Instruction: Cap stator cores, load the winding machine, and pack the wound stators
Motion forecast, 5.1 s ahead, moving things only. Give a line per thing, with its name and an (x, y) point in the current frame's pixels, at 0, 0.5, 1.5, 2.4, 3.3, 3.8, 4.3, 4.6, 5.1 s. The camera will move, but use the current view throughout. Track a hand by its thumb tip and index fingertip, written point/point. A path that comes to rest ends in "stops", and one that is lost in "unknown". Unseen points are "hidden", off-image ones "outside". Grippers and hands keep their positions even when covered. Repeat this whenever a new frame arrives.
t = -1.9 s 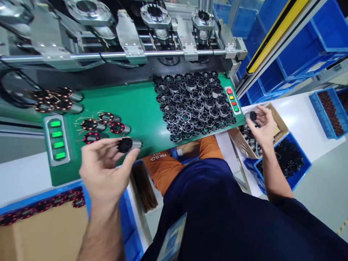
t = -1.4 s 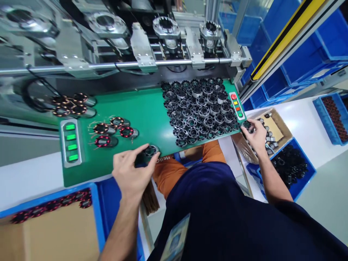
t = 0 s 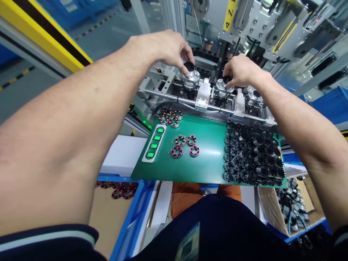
black-capped steel stator core: (189, 68) (192, 76) (192, 77) (196, 80) hidden hidden hidden hidden hidden
black-capped steel stator core: (226, 80) (224, 82) (224, 84) (227, 88) (227, 88) hidden hidden hidden hidden
stator wound with red wire: (177, 152) (177, 152) (177, 152) (177, 152) (210, 210) (235, 234) (243, 221) (241, 221) (236, 227)
left hand: (187, 75)/(189, 64) (193, 85)/(194, 64) (195, 89)/(195, 74) (171, 145)/(155, 131) (212, 208)/(194, 200) (238, 245)/(233, 231) (222, 224)/(225, 226) (225, 214)/(225, 211) (227, 216)/(224, 209)
right hand: (219, 90)/(225, 80) (219, 92)/(223, 80) (223, 88)/(228, 76) (302, 141)/(303, 127) (298, 189)/(290, 179) (237, 236)/(233, 214) (246, 225)/(241, 209) (242, 226)/(241, 209) (237, 232)/(235, 205)

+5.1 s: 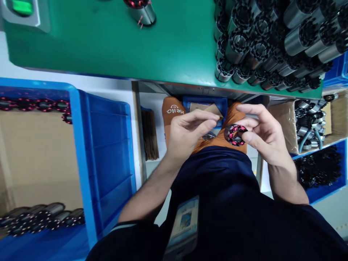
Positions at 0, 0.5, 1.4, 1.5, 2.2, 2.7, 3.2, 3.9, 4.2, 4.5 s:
stator wound with red wire: (235, 135) (229, 133) (226, 135) (226, 136) (220, 127) (222, 135) (222, 141) (230, 140) stops
left hand: (222, 125)/(218, 123) (224, 130)/(225, 127) (233, 143)/(230, 115) (231, 142)/(234, 119) (236, 133)/(224, 119) (243, 142)/(231, 125) (225, 126)/(227, 141) (235, 146)/(239, 137) (233, 148)/(240, 140) (233, 146)/(239, 141)
right hand: (237, 139)/(235, 110) (229, 137)/(228, 112) (224, 145)/(224, 116) (225, 143)/(227, 126) (235, 131)/(237, 132) (226, 133)/(223, 127) (230, 141)/(232, 140) (252, 138)/(248, 142) (236, 154)/(251, 153) (251, 150)/(254, 143)

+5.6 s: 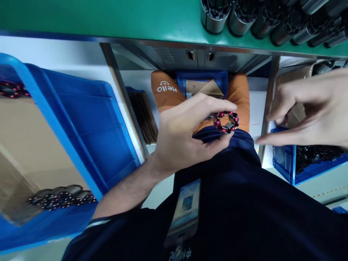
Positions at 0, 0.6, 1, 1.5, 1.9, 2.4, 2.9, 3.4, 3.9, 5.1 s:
stator wound with red wire: (226, 121) (229, 122) (200, 102) outside stops
stator wound with red wire: outside outside outside outside hidden (249, 87) (251, 88) (242, 112) (249, 107) (219, 95)
left hand: (232, 131)/(242, 119) (228, 129)/(236, 125) (207, 114)/(205, 100) outside outside (218, 125)/(231, 112) (226, 105)/(216, 94) (236, 107)/(225, 99) (223, 112)/(207, 97) (246, 109)/(224, 81)
right hand: (255, 137)/(280, 124) (254, 155)/(257, 134) (264, 127)/(284, 129) (239, 147)/(242, 144) (239, 132)/(239, 123) (242, 89)/(229, 63) (249, 96)/(237, 65) (240, 120)/(230, 83) (245, 112)/(238, 77) (239, 101)/(240, 104)

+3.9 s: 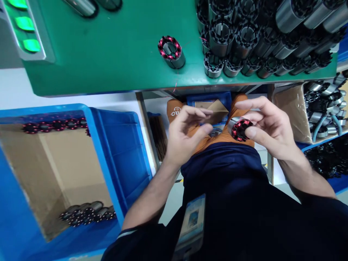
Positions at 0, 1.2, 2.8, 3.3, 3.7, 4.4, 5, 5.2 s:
stator wound with red wire: (240, 129) (215, 124) (232, 140) (230, 142) (231, 142) (235, 142) (213, 133) (135, 87)
left hand: (222, 132)/(210, 120) (237, 131)/(220, 111) (239, 150)/(247, 134) (234, 149)/(240, 136) unknown
right hand: (238, 133)/(232, 106) (232, 125)/(234, 126) (257, 140)/(253, 137) (240, 153)/(260, 151) (243, 148)/(250, 151) (241, 148)/(261, 150) (250, 135)/(265, 136) (252, 134)/(254, 131)

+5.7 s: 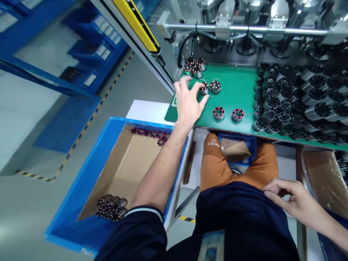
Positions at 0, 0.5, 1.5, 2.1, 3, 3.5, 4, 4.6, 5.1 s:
stator wound with copper wire: (204, 88) (251, 154) (267, 159) (265, 169) (263, 173) (258, 165) (254, 166) (251, 169) (259, 179)
left hand: (212, 98)/(200, 87) (251, 164)/(243, 138) (255, 165)/(247, 154) (261, 166)/(258, 165) (271, 184)/(268, 164) (272, 175)/(264, 158) (272, 171)/(261, 157) (267, 170)/(263, 167) (266, 187)/(268, 178)
right hand: (262, 196)/(264, 196) (255, 168)/(252, 140) (267, 165)/(264, 149) (261, 179)/(260, 160) (268, 170)/(268, 168) (267, 171)/(268, 171) (259, 167)/(254, 158) (260, 172)/(262, 174) (269, 186)/(270, 182)

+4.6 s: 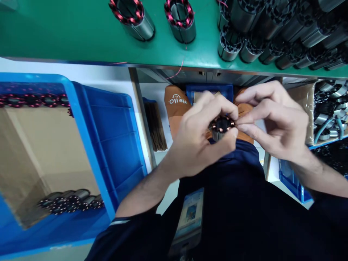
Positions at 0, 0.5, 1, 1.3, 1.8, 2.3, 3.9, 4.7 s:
stator wound with copper wire: (221, 127) (234, 136) (244, 133) (235, 137) (241, 136) (240, 134) outside outside
stator wound with copper wire: hidden hidden hidden hidden hidden hidden outside (230, 98)
left hand: (243, 125)/(237, 121) (242, 144)/(244, 133) (242, 145)/(251, 143) (237, 145)/(247, 137) (241, 141)/(250, 132) (240, 138)/(246, 134) outside unknown
right hand: (233, 131)/(236, 131) (245, 144)/(246, 138) (245, 149)/(249, 145) (257, 148)/(269, 141) (251, 145)/(273, 148) (247, 149)/(259, 149) unknown

